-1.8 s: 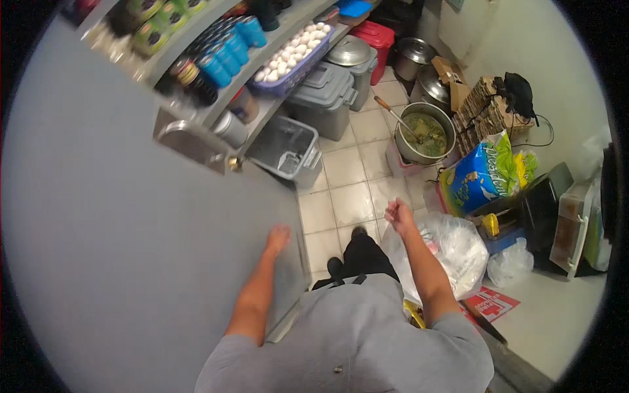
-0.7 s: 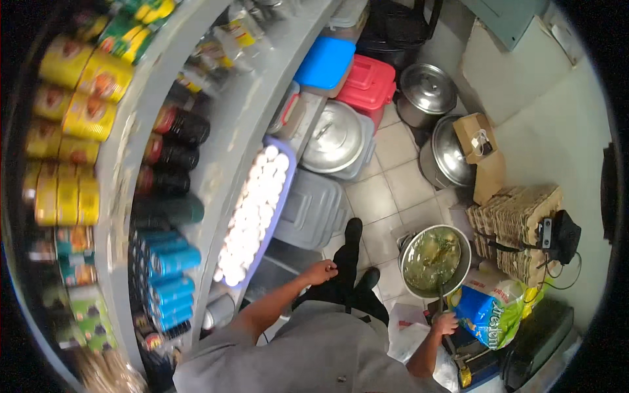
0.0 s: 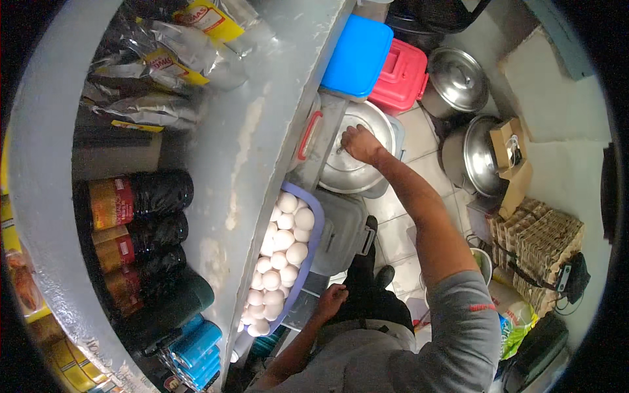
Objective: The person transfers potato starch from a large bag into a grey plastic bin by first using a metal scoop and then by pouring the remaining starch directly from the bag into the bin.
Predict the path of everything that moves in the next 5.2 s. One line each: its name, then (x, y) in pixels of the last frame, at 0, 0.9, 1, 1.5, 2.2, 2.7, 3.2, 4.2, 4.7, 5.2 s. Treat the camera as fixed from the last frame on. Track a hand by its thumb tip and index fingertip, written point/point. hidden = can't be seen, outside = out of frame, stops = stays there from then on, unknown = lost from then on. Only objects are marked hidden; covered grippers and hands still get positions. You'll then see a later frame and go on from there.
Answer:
round metal pot lid: (352, 146) (470, 257) (466, 275) (459, 289) stops
large clear plastic outer bag: (423, 359) (423, 359) (423, 359) (423, 359) (423, 359) (423, 359) (424, 364) (430, 349) (413, 350) (407, 320)
left hand: (347, 292)/(344, 287) (402, 324)/(400, 311) (410, 330)/(405, 314) (419, 345)/(415, 337) (403, 329)/(399, 310) (444, 347)/(454, 341) outside (436, 365)/(439, 364) (441, 353)/(456, 350) (426, 320)/(444, 320)
right hand: (349, 148)/(350, 145) (476, 265)/(478, 261) (473, 279)/(475, 275) (462, 294)/(463, 289) (452, 287)/(457, 281) (416, 376)/(417, 386) outside (403, 391)/(397, 388) (402, 384)/(401, 384) (379, 353)/(377, 349)

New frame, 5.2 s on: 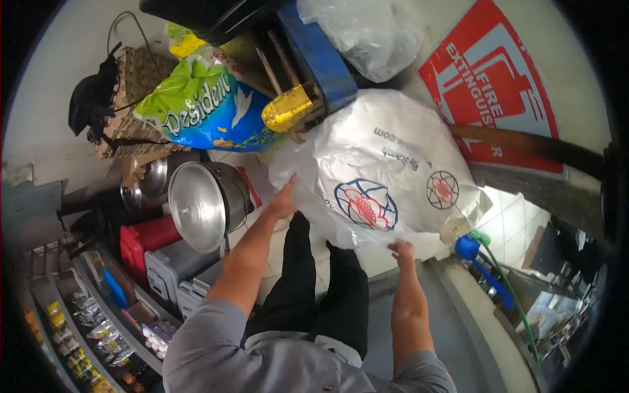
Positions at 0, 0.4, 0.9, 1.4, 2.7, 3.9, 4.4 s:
left hand: (296, 201)/(292, 172) (281, 191)/(276, 179) (354, 160)/(335, 128) (343, 175)/(334, 170) (241, 245)/(257, 250) (240, 238)/(254, 243) (230, 225)/(243, 231)
right hand: (400, 238)/(399, 237) (435, 227)/(444, 225) (383, 104)/(389, 95) (399, 96)/(407, 101) unknown

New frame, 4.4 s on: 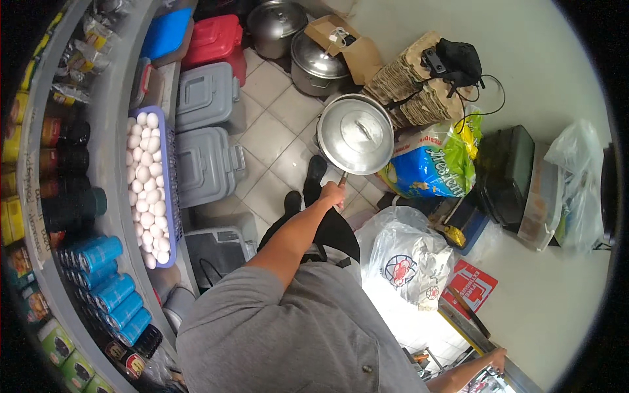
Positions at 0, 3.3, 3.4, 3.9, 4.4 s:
open grey plastic bin: (218, 253) (217, 258) (216, 259) (275, 283) (293, 272)
right hand: (509, 350)/(498, 369) (244, 230)/(237, 232) (246, 232)/(239, 235) (314, 263)/(305, 264) (280, 248)/(278, 247)

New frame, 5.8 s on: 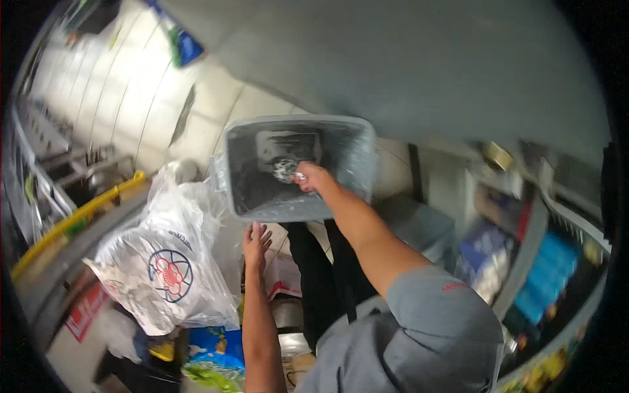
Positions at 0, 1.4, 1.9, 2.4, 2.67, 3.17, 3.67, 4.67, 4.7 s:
starch-coated metal scoop: (286, 171) (401, 363) outside (282, 382) (287, 381) (316, 388) (383, 370) (460, 276) (456, 267)
left hand: (256, 224)/(258, 226) (367, 234)/(360, 228) (375, 244)/(370, 233) (390, 264)/(389, 255) (394, 272)/(393, 265) (375, 225)/(374, 220) (358, 217)/(356, 211) (306, 238)/(300, 228) (313, 238)/(304, 229)
right hand: (293, 171)/(292, 175) (360, 341)/(359, 340) (300, 361)/(297, 357) (252, 344)/(250, 342) (257, 348)/(254, 348) (287, 360)/(287, 358) (348, 356)/(345, 353) (438, 289)/(439, 285) (441, 283)/(442, 277)

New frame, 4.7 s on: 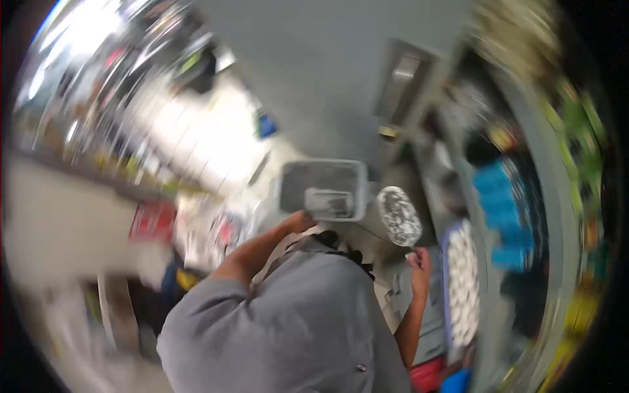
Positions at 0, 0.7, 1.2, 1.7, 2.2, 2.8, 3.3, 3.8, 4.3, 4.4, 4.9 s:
starch-coated metal scoop: (399, 217) (328, 209) (187, 263) (162, 292) (162, 282) stops
left hand: (317, 225)/(314, 223) (324, 280)/(323, 282) (295, 298)/(297, 298) (318, 329)/(318, 328) (292, 321)/(289, 323) (89, 179)/(63, 189) (92, 177)/(69, 189) (95, 167)/(71, 177) (95, 167)/(70, 181) (95, 166)/(70, 179) (113, 211)/(94, 220)
right hand: (411, 256)/(413, 253) (370, 203)/(367, 202) (217, 265)/(219, 261) (176, 306)/(178, 295) (176, 306)/(185, 298) (326, 167)/(326, 165) (307, 199)/(304, 196) (332, 202)/(331, 193) (332, 173)/(334, 165) (326, 164)/(328, 157) (217, 159)/(214, 152)

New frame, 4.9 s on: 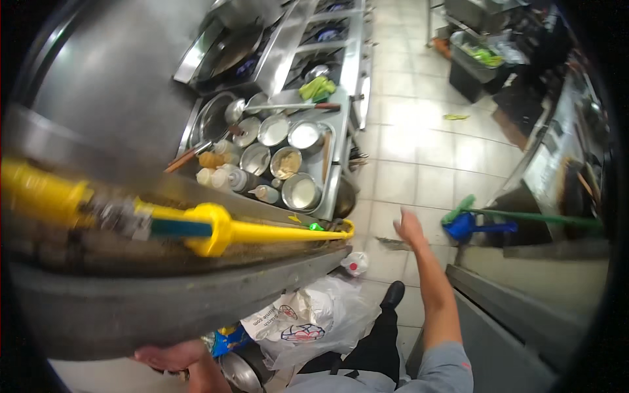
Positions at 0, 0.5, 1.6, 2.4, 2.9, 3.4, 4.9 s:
open grey plastic bin: outside outside outside outside outside outside (358, 344)
steel kitchen knife: hidden hidden (438, 177) (399, 342) outside outside outside
left hand: (174, 349)/(139, 345) (187, 324)/(146, 326) (202, 240)/(160, 245) (188, 254)/(125, 220) (192, 207)/(133, 184) (345, 335)/(344, 317) (311, 331)/(305, 325)
right hand: (397, 223)/(405, 209) (330, 103)/(332, 95) (433, 190)/(439, 187) (384, 352)/(386, 354) outside outside outside

